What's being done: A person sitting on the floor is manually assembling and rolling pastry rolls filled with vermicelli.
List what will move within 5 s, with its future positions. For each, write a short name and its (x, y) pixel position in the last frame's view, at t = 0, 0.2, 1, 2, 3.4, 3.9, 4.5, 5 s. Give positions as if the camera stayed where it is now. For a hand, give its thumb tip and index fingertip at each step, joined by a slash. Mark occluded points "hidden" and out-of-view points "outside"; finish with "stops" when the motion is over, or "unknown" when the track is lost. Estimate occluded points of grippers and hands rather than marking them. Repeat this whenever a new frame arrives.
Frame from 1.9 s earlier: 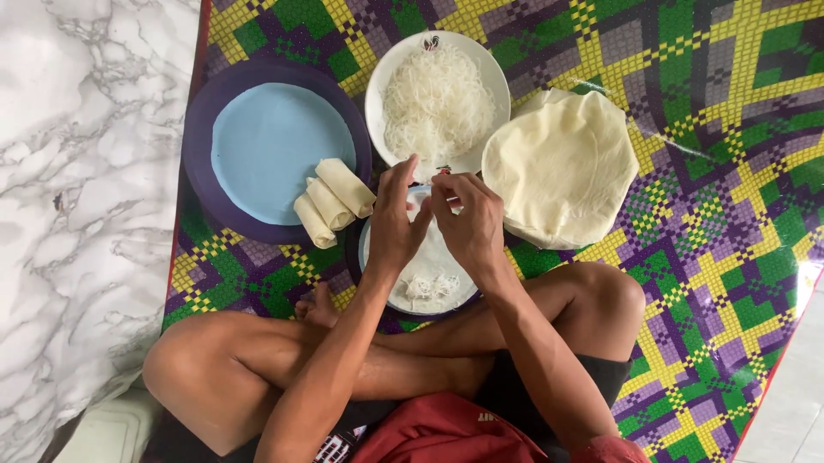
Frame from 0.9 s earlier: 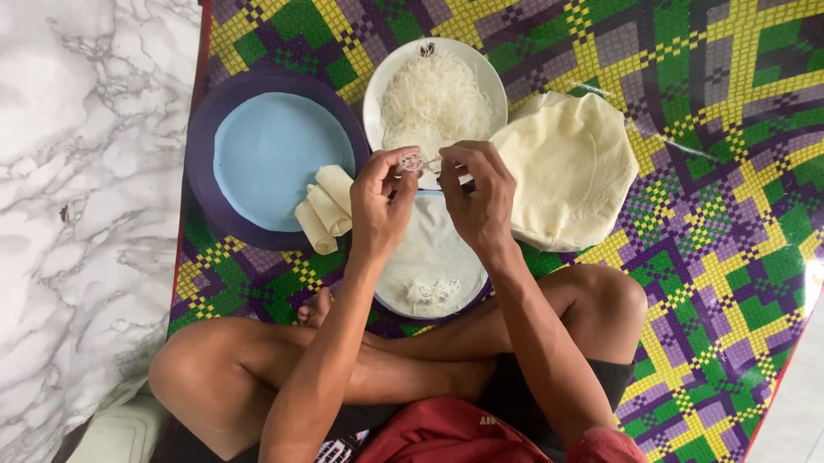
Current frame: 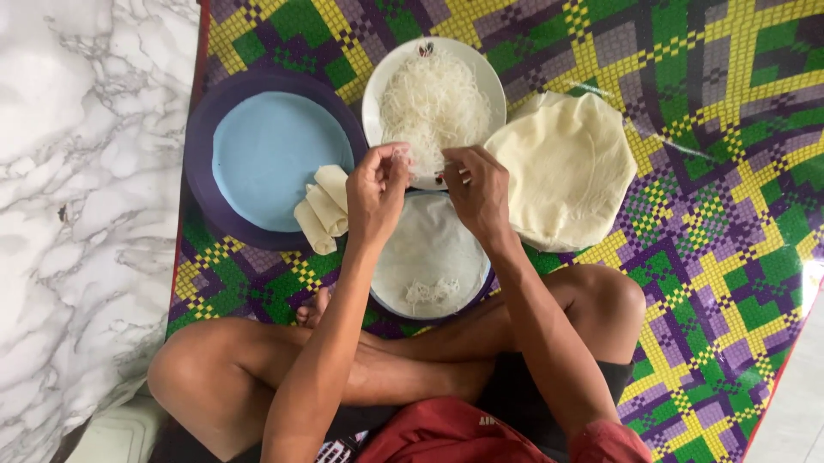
small clump of white vermicelli: (402, 158) (404, 157) (405, 156) (415, 161) (445, 174) (434, 167) (422, 171) (424, 168)
left hand: (401, 156)/(409, 149) (403, 159)/(410, 150) (403, 154)/(409, 143) (402, 162)/(411, 142) (435, 162)/(446, 171) (425, 169)/(429, 159) (417, 176)/(417, 159) (433, 168)/(436, 148)
right hand: (452, 163)/(443, 155) (451, 174)/(443, 142) (450, 177)/(453, 146) (445, 170)/(443, 153) (460, 151)/(433, 151) (456, 159)/(443, 145) (430, 176)/(427, 158) (439, 162)/(434, 152)

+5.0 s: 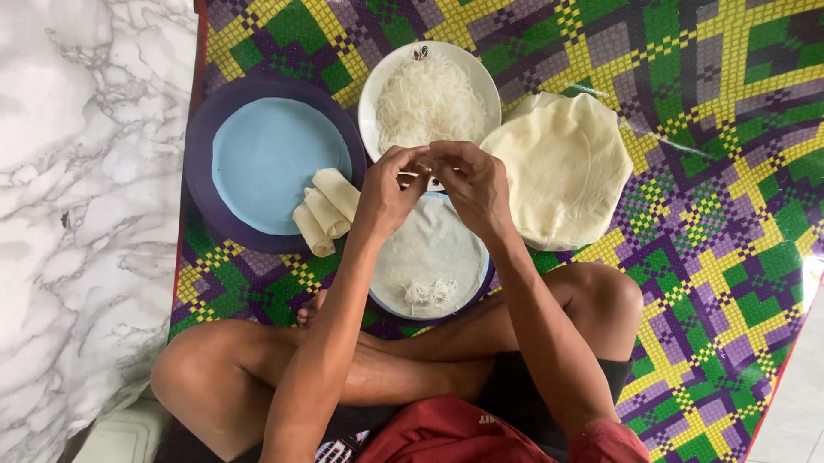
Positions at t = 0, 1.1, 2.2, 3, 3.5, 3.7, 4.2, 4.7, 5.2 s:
small clump of white vermicelli: (420, 170) (414, 171) (424, 226) (419, 305) (415, 298) (416, 300) (417, 308) (414, 298) (410, 291)
left hand: (429, 170)/(431, 150) (394, 173)/(411, 158) (435, 240)/(428, 215) (398, 306)/(408, 294) (411, 298)/(409, 279) (410, 300)/(412, 286) (403, 303)/(403, 288) (405, 299)/(404, 290) (405, 295)/(398, 280)
right hand: (434, 163)/(430, 153) (434, 170)/(425, 163) (440, 221)/(434, 215) (449, 301)/(431, 293) (428, 309)/(417, 288) (431, 307)/(419, 294) (440, 309)/(428, 296) (433, 303)/(423, 287) (429, 301)/(421, 281)

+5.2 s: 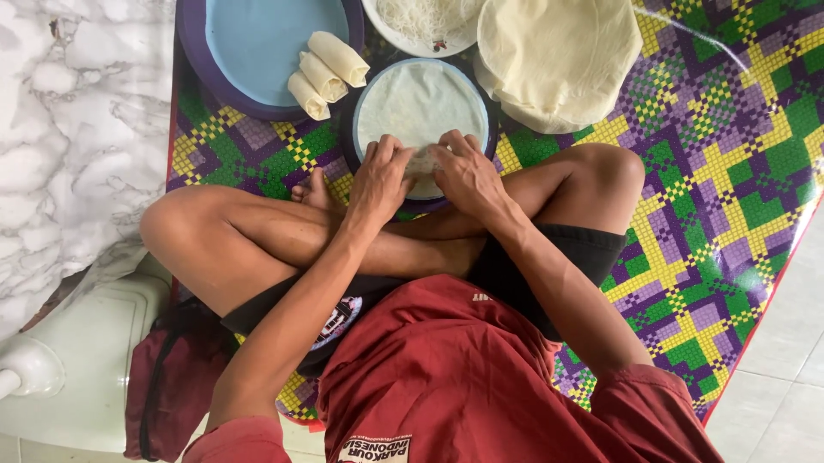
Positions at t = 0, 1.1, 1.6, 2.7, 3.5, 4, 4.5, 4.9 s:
right hand: (439, 173)/(432, 150) (441, 178)/(434, 147) (434, 175)/(425, 150) (435, 171)/(426, 159) (445, 172)/(440, 145) (443, 171)/(437, 152) (439, 175)/(432, 157) (457, 151)/(447, 140)

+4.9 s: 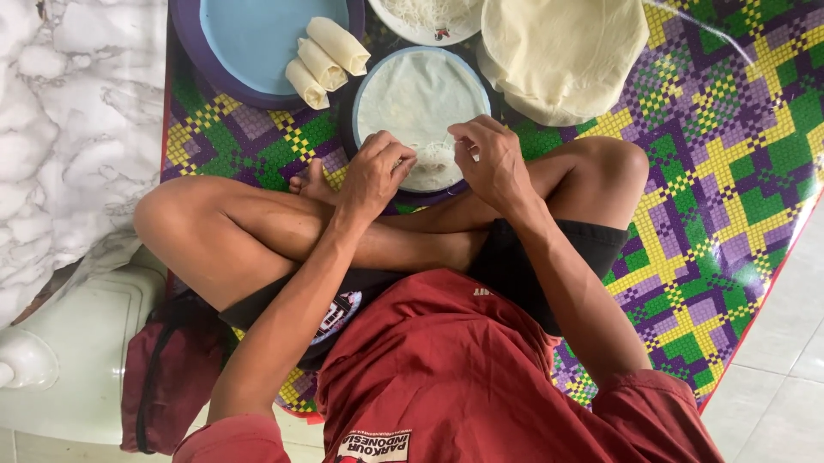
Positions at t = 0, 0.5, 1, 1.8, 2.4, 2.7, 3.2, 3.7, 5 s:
left hand: (415, 157)/(412, 155) (415, 158)/(410, 149) (416, 160)/(407, 147) (421, 162)/(415, 151) (388, 161)/(384, 155) (400, 167)/(398, 164) (413, 164)/(410, 157) (414, 170)/(408, 155) (429, 115)/(426, 114)
right hand: (461, 145)/(452, 134) (447, 161)/(439, 147) (443, 167)/(439, 142) (443, 167)/(435, 149) (460, 153)/(447, 146) (453, 155)/(450, 149) (442, 166)/(431, 150) (443, 174)/(438, 149) (457, 118)/(447, 121)

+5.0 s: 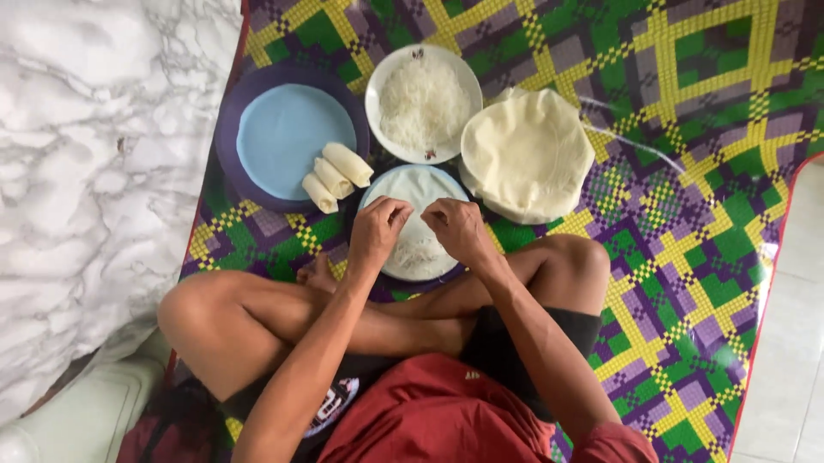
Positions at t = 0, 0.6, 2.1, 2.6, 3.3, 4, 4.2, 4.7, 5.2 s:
small pinch of white vermicelli strands: hidden hidden (434, 116) (421, 133) (411, 134) (420, 128) (423, 138) (417, 136) (423, 125)
left hand: (412, 208)/(409, 207) (400, 147)/(413, 128) (442, 143)/(414, 104) (409, 130)/(414, 123) (402, 127)/(408, 121) (425, 148)/(421, 136) (422, 161)/(418, 154) (415, 147)/(410, 150) (420, 124)/(418, 127)
right hand: (435, 211)/(427, 214) (431, 135)/(430, 132) (444, 119)/(444, 112) (434, 137)/(430, 128) (416, 142)/(419, 130) (432, 101)/(429, 95) (435, 108)/(433, 101) (434, 114)/(429, 115) (441, 119)/(435, 117)

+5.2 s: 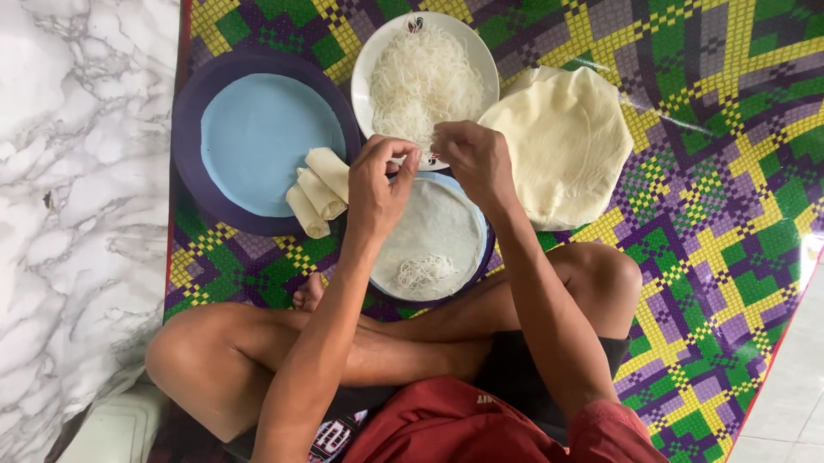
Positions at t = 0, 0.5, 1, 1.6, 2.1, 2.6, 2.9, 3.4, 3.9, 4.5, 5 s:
small pinch of white vermicelli strands: (422, 149) (419, 148) (397, 148) (424, 153) (406, 142) (402, 141) (406, 140) (423, 190) (414, 283) stops
left hand: (418, 151)/(416, 152) (409, 155)/(413, 139) (400, 152)/(400, 140) (423, 141)/(426, 134) (406, 141)/(404, 132) (399, 140)/(400, 132) (400, 139)/(400, 134) (403, 177)/(406, 164) (412, 276)/(419, 264) (402, 292)/(407, 278) (405, 288)/(416, 267)
right hand: (445, 139)/(437, 136) (442, 142)/(426, 129) (432, 157)/(428, 158) (442, 156)/(423, 139) (432, 153)/(420, 148) (425, 150)/(411, 140) (434, 138)/(431, 115) (444, 217)/(439, 190) (431, 297)/(420, 279) (436, 295)/(429, 277) (437, 285)/(421, 274)

